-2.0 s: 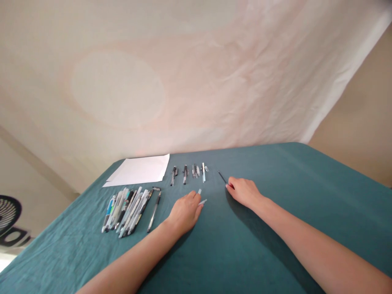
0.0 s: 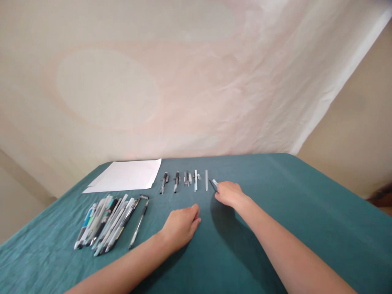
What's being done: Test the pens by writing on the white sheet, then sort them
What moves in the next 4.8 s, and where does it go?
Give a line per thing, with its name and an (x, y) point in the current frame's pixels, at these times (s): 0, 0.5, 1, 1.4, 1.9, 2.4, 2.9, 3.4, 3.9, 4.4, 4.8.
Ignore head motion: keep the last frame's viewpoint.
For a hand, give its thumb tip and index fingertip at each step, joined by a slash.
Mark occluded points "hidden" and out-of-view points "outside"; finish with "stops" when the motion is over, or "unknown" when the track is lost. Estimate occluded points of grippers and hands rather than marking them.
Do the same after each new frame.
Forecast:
right hand: (218, 194)/(220, 195) (216, 183)/(220, 185) (209, 179)/(213, 182) (222, 179)/(216, 175) (218, 179)/(214, 177) (218, 180)/(214, 180) (215, 182)/(214, 182) (217, 178)/(216, 178) (217, 177)/(214, 177) (210, 175)/(209, 175) (211, 178)/(207, 178)

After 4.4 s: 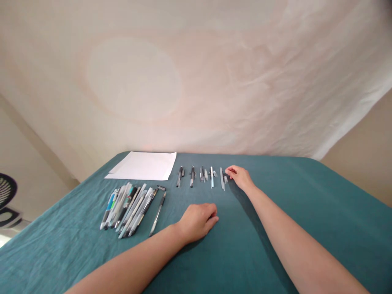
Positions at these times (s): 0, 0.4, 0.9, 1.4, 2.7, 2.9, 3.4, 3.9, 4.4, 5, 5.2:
gray gel pen: hidden hidden hidden hidden hidden hidden (144, 205) (172, 212) (219, 208) (230, 216) (231, 218)
translucent pen cap: hidden hidden hidden hidden hidden hidden hidden (186, 193) (208, 201) hidden hidden
left hand: (217, 219)/(214, 219) (218, 219)/(214, 219) (218, 219)/(214, 219) (218, 219)/(214, 219) (200, 203)/(198, 203) (164, 185)/(161, 185) (152, 201)/(147, 202) (183, 203)/(185, 198) (221, 211)/(215, 207) (216, 215)/(216, 220) (216, 216)/(216, 222)
right hand: (227, 171)/(226, 172) (229, 175)/(225, 174) (229, 175)/(223, 173) (229, 174)/(224, 171) (241, 173)/(238, 173) (241, 173)/(237, 173) (241, 174)/(237, 174) (241, 173)/(237, 173) (220, 210)/(215, 199) (220, 217)/(220, 221) (220, 219)/(223, 225)

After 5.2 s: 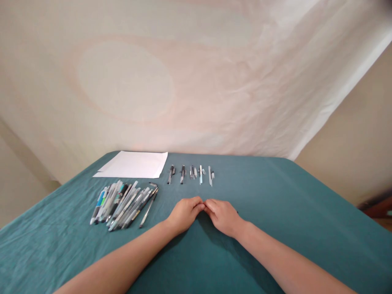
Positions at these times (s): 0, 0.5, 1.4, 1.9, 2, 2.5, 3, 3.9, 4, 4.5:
gray gel pen: (216, 207) (217, 209) (220, 216) (209, 201) (207, 199) (206, 193) stops
left hand: (203, 206)/(203, 212) (203, 205)/(200, 214) (206, 204)/(206, 203) (195, 194)/(195, 197) (193, 193)/(194, 197) (190, 190)/(190, 193) (191, 191)/(192, 195) (191, 190)/(192, 196) (192, 192)/(193, 191) (193, 194)/(193, 191)
right hand: (206, 208)/(209, 214) (206, 209)/(208, 215) (208, 203)/(209, 216) (215, 200)/(218, 211) (216, 198)/(220, 209) (221, 192)/(225, 201) (221, 187)/(224, 196) (220, 188)/(221, 197) stops

